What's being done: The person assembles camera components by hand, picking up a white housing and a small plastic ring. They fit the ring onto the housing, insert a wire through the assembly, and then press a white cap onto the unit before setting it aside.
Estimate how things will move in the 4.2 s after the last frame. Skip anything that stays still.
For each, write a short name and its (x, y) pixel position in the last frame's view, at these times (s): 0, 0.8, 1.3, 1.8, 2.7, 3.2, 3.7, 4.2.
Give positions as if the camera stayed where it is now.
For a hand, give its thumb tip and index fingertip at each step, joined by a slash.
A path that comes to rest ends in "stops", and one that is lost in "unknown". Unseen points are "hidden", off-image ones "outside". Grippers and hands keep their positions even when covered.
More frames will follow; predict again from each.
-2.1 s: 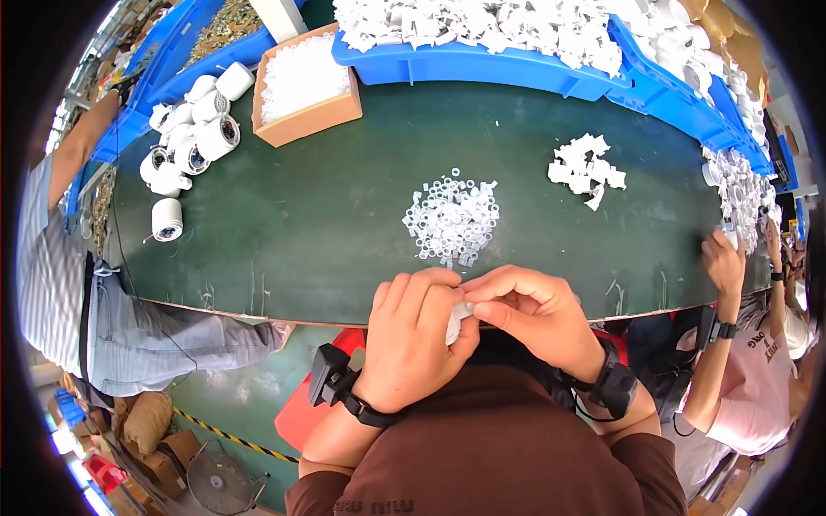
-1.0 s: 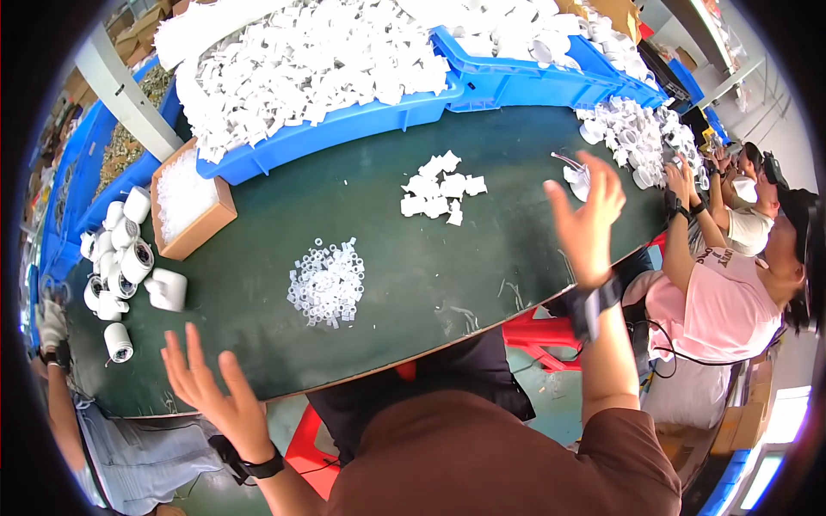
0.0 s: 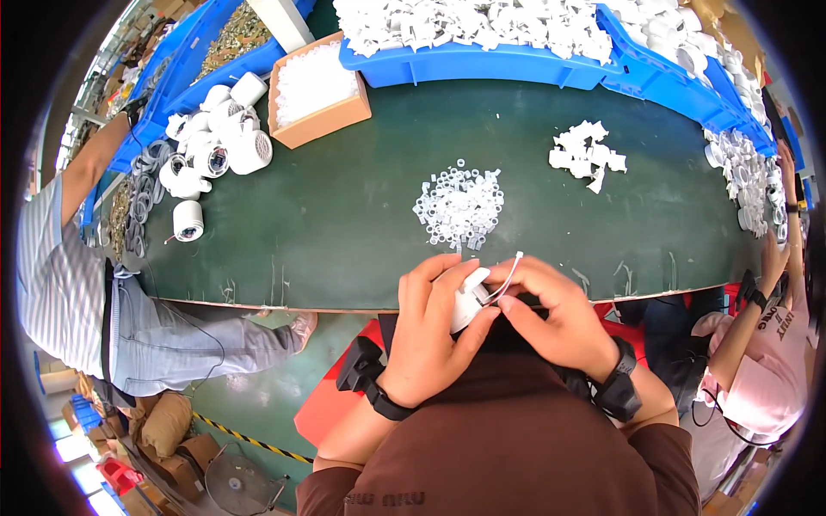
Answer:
small white plastic cap: (598, 181) (598, 181) (595, 182) (499, 282) (468, 277) (452, 279) (471, 284) (481, 284)
small translucent plastic ring: hidden hidden hidden hidden hidden hidden (495, 201) (514, 237)
left hand: (481, 312)/(472, 263) (473, 294)/(477, 278) (470, 292)/(469, 284) (462, 282)/(464, 263) (475, 295)/(469, 259) (452, 290)/(454, 268) (465, 295)/(469, 269) (474, 298)/(479, 270)
right hand: (505, 304)/(490, 276) (494, 286)/(490, 277) (587, 194)/(593, 169) (504, 299)/(490, 252) (477, 299)/(474, 256) (478, 285)/(478, 275) (504, 206)/(506, 200) (526, 229)/(517, 218)

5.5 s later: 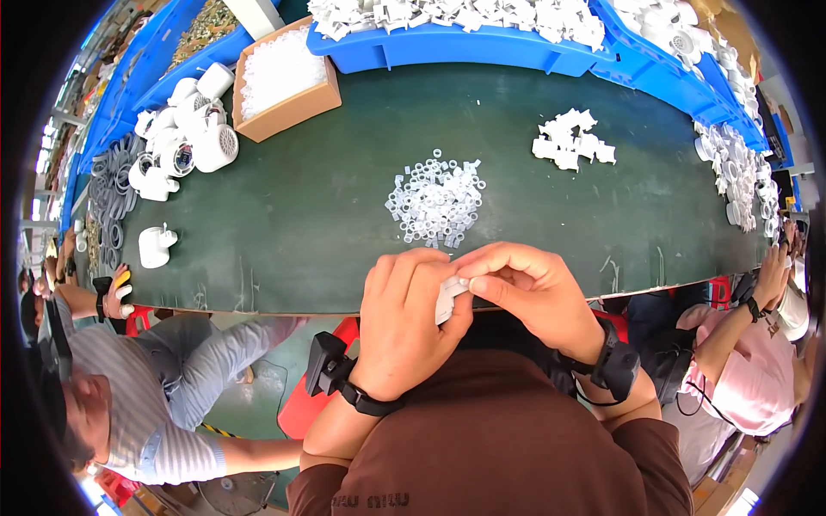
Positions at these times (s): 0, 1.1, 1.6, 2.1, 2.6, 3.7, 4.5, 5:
white camera housing with wire: (447, 302) (310, 216) (228, 151) stops
white camera housing with wire: hidden hidden (726, 210) (574, 271) (442, 302) (444, 308) (435, 321) (425, 300)
small white plastic cap: hidden hidden hidden hidden (568, 161) (569, 159) (480, 262) (439, 292)
left hand: (454, 293)/(452, 269) (336, 251)/(316, 210) (350, 268)/(335, 234) (476, 318)/(483, 280) (453, 307)/(446, 264) (449, 290)/(450, 282) (445, 302)/(447, 290) (422, 297)/(428, 258)
right hand: (474, 282)/(462, 271) (517, 261)/(509, 253) (700, 193)/(718, 186) (552, 293)/(566, 226) (480, 309)/(472, 280) (574, 174)/(571, 150) (478, 285)/(466, 243) (449, 311)/(439, 268)

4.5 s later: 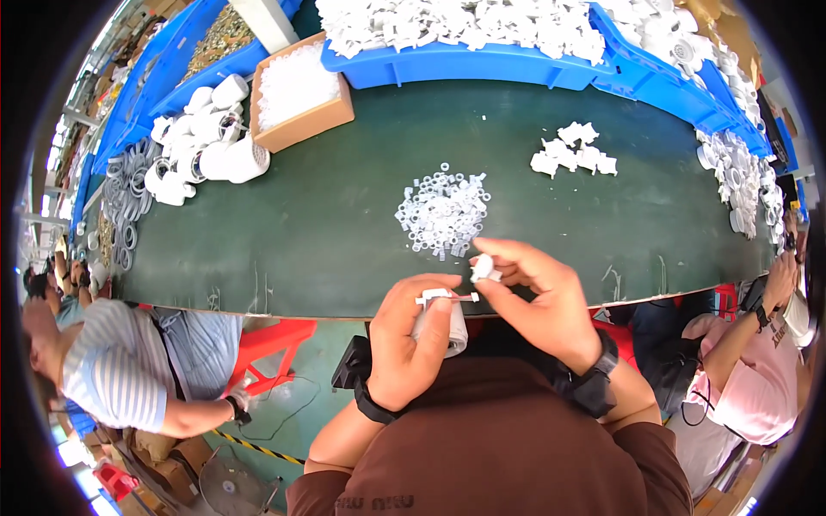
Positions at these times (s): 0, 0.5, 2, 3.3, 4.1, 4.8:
white camera housing with wire: (441, 325) (433, 305) (436, 319) (429, 317) (173, 215) (173, 215)
small white plastic cap: (484, 268) (445, 295) (448, 297) (438, 296) hidden hidden
small translucent plastic ring: hidden hidden (492, 227) (447, 290) hidden hidden
left hand: (451, 307)/(454, 296) (430, 302)/(435, 265) (445, 309)/(445, 287) (440, 305)/(434, 297) (358, 257)/(341, 227) (397, 256)/(383, 218)
right hand: (483, 292)/(472, 251) (455, 316)/(446, 274) (503, 231)/(499, 223) (456, 292)/(443, 283) (603, 232)/(602, 227) (679, 204)/(698, 188)

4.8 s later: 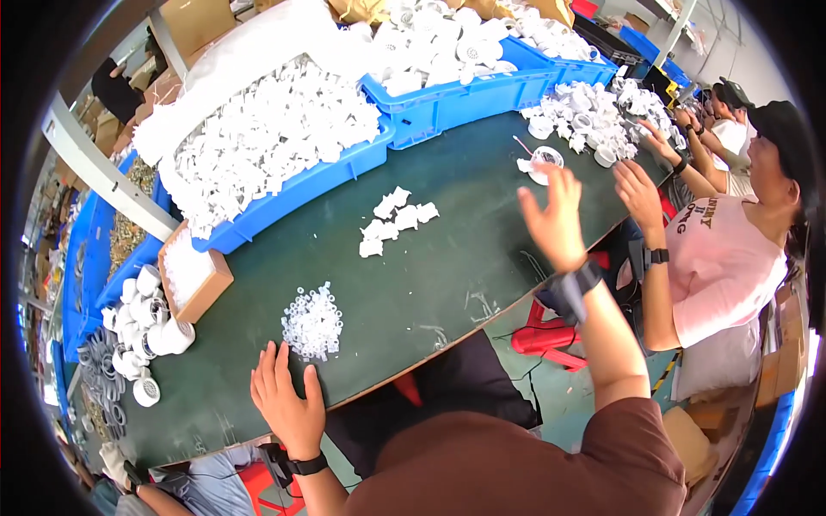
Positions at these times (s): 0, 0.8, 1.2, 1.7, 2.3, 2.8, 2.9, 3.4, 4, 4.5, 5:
white camera housing with wire: (545, 164) (365, 358) (339, 404) (325, 400) (324, 406) (321, 408) (318, 408) (315, 414) (304, 412) (299, 402) (304, 408)
small white plastic cap: hidden hidden hidden hidden hidden hidden hidden (371, 318) (356, 372) (340, 386) (328, 396)
small heap of white plastic caps: (395, 221) (395, 221) (395, 221) (395, 221) (395, 221) (376, 282) (375, 299) (377, 285) stops
left hand: (306, 371)/(282, 348) (387, 394)/(341, 355) (360, 405)/(327, 375) (334, 393)/(331, 380) (342, 396)/(339, 389) (340, 398)/(337, 390) (335, 399)/(336, 391) (332, 398)/(337, 392) (331, 394)/(327, 383) (326, 401)/(322, 371) (340, 399)/(323, 380)
right hand: (522, 196)/(529, 170) (387, 384)/(368, 329) (379, 402)/(351, 379) (351, 384)/(339, 380) (385, 272)/(379, 252) (379, 293)/(362, 268) (383, 304)/(365, 278) (386, 324)/(363, 315) (368, 388)/(338, 358) (353, 400)/(330, 375) (353, 374)/(331, 358)

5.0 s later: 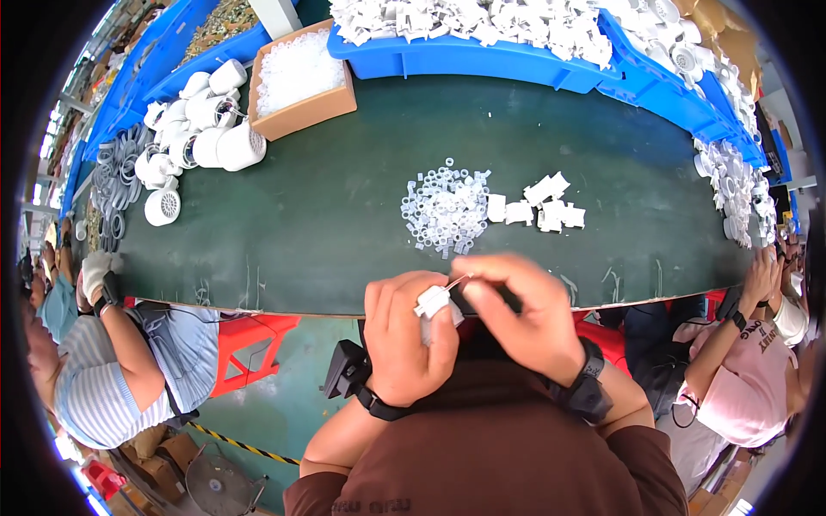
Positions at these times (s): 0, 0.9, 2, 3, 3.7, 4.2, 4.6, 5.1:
white camera housing with wire: (438, 317) (431, 311) (437, 318) (158, 204) stops
white camera housing with wire: hidden hidden hidden hidden hidden hidden (705, 214) (674, 227)
small white plastic cap: (434, 301) (445, 287) (442, 302) hidden hidden hidden hidden hidden
small translucent plastic ring: hidden (489, 207) (447, 290) hidden hidden hidden hidden hidden
left hand: (446, 310)/(438, 278) (441, 298)/(439, 274) (448, 308)/(444, 285) (325, 251)/(294, 210) (375, 247)/(364, 222) (388, 249)/(373, 226) (380, 240)/(372, 217) (388, 266)/(396, 261)
right hand: (476, 287)/(467, 257) (505, 220)/(500, 210) (457, 299)/(446, 289) (561, 249)/(557, 242) (579, 220)/(588, 206) (582, 226)/(588, 217) (609, 217)/(624, 201) (658, 233)/(673, 212)

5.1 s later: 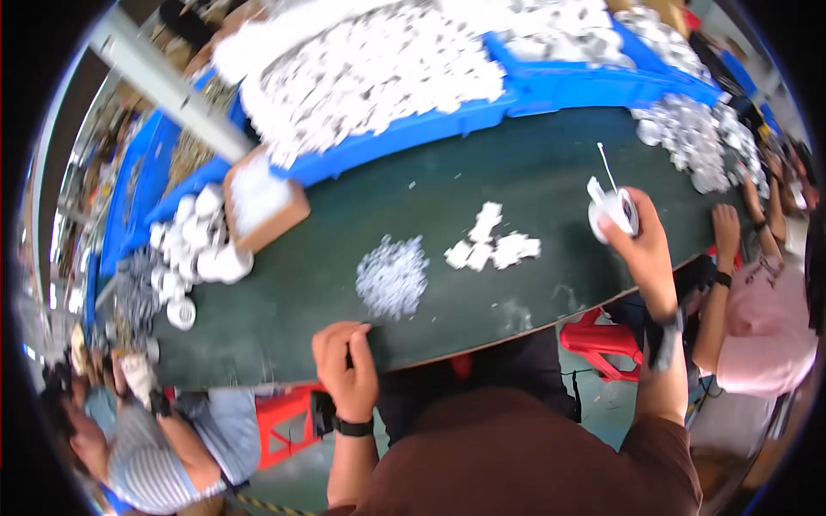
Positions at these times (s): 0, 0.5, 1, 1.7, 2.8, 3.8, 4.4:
white camera housing with wire: (613, 215) (394, 357) (385, 362) (386, 367) (365, 367) (366, 371) (385, 364)
small white plastic cap: (458, 255) (458, 255) (458, 255) (458, 255) (416, 339) (376, 353) (401, 344)
left hand: (359, 335)/(364, 330) (424, 362)/(386, 324) (399, 354)/(394, 335) (398, 353)/(394, 344) (378, 353)/(376, 341) (386, 358)/(373, 337) (400, 353)/(391, 334)
right hand: (599, 228)/(614, 199) (428, 373)/(398, 325) (420, 354)/(405, 344) (460, 290)/(443, 273) (419, 353)/(393, 322) (394, 358)/(381, 338) (438, 264)/(436, 255)

